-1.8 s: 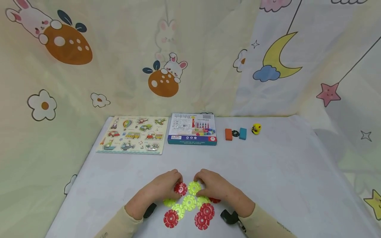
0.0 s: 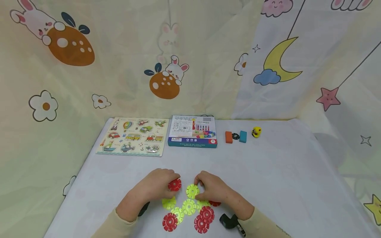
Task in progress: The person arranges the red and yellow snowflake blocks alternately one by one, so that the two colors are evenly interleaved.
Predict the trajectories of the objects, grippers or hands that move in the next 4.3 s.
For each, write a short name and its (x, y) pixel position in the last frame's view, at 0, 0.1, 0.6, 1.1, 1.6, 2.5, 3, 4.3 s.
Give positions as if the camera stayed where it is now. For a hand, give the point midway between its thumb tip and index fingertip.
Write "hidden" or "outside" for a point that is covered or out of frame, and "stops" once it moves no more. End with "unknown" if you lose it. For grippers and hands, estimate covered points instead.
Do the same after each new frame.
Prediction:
red snowflake block: (174, 184) (171, 180) (147, 162) (130, 164) (130, 167) (130, 167) (130, 167) (133, 167)
yellow snowflake block: (192, 191) (192, 191) (193, 192) (192, 192) (192, 192) (165, 163) (145, 168) (143, 168)
left hand: (179, 188) (176, 183) (150, 164) (133, 166) (132, 169) (132, 168) (133, 168) (143, 169)
right hand: (196, 194) (196, 194) (196, 194) (195, 194) (194, 194) (164, 163) (143, 168) (148, 171)

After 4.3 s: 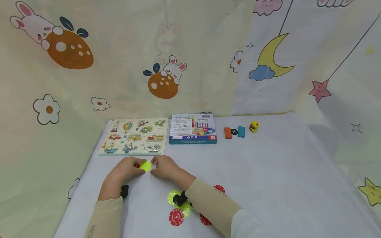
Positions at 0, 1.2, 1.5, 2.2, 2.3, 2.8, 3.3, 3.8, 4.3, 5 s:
red snowflake block: (219, 190) (218, 191) (219, 191) (217, 177) (215, 173) (191, 158) (164, 161) (159, 166) (157, 166) (156, 166)
left hand: (146, 167) (146, 167) (146, 167) (146, 167) (146, 167) (146, 167) (146, 167) (146, 167) (146, 167) (158, 168)
right hand: (152, 169) (217, 193) (218, 193) (217, 177) (215, 173) (193, 157) (164, 161) (160, 167) stops

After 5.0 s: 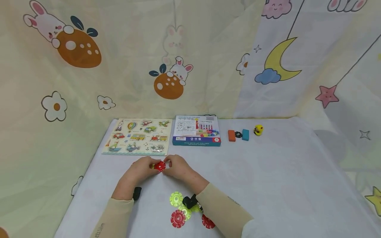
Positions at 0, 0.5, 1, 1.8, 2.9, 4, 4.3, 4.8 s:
yellow snowflake block: (176, 199) (176, 199) (175, 198) (172, 165) stops
left hand: (161, 168) (161, 169) (161, 169) (161, 168) (170, 169) stops
right hand: (164, 169) (169, 189) (176, 204) (172, 166) (174, 167) (193, 210) (193, 214) (177, 224)

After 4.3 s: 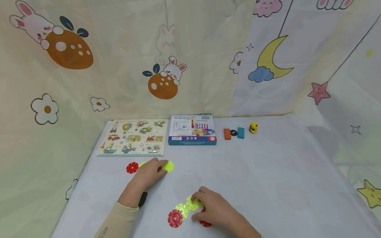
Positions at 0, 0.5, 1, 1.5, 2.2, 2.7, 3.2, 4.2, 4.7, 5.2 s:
red snowflake block: (175, 218) (174, 219) (174, 199) (181, 166) stops
yellow snowflake block: (182, 211) (182, 211) (182, 211) (182, 211) (182, 211) (182, 211) (182, 211) (179, 216) (189, 170) (193, 165)
left hand: (168, 169) (168, 169) (167, 169) (168, 169) (171, 168) (182, 168) stops
right hand: (190, 213) (174, 223) (172, 199) (180, 165) (182, 168) (183, 168) (178, 201) (177, 216) (188, 170) (195, 166)

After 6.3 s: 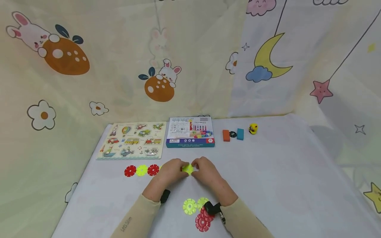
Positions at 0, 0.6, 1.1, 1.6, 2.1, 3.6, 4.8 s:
red snowflake block: (202, 223) (202, 223) (201, 223) (201, 224) (205, 193) (201, 168) (200, 170)
red snowflake block: (207, 214) (207, 214) (207, 214) (207, 214) (207, 214) (207, 214) (203, 204)
left hand: (190, 171) (190, 171) (190, 172) (190, 172) (190, 172) (202, 171) (201, 172)
right hand: (193, 171) (197, 210) (199, 231) (198, 230) (198, 191) (203, 171) (203, 207)

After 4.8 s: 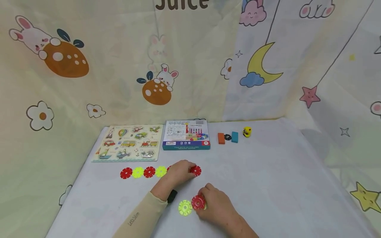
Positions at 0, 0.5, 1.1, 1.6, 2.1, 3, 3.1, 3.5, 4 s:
red snowflake block: (198, 203) (208, 194) (209, 203) (210, 210) (210, 210) (210, 210) (210, 210) (210, 210) (208, 205)
yellow snowflake block: (203, 206) (203, 206) (198, 206) (203, 176) (208, 170) stops
left hand: (197, 173) (197, 173) (197, 173) (197, 173) (198, 173) (210, 172) stops
right hand: (199, 207) (209, 200) (199, 210) (204, 176) (212, 170) (212, 173) (210, 180) (208, 213) (206, 204)

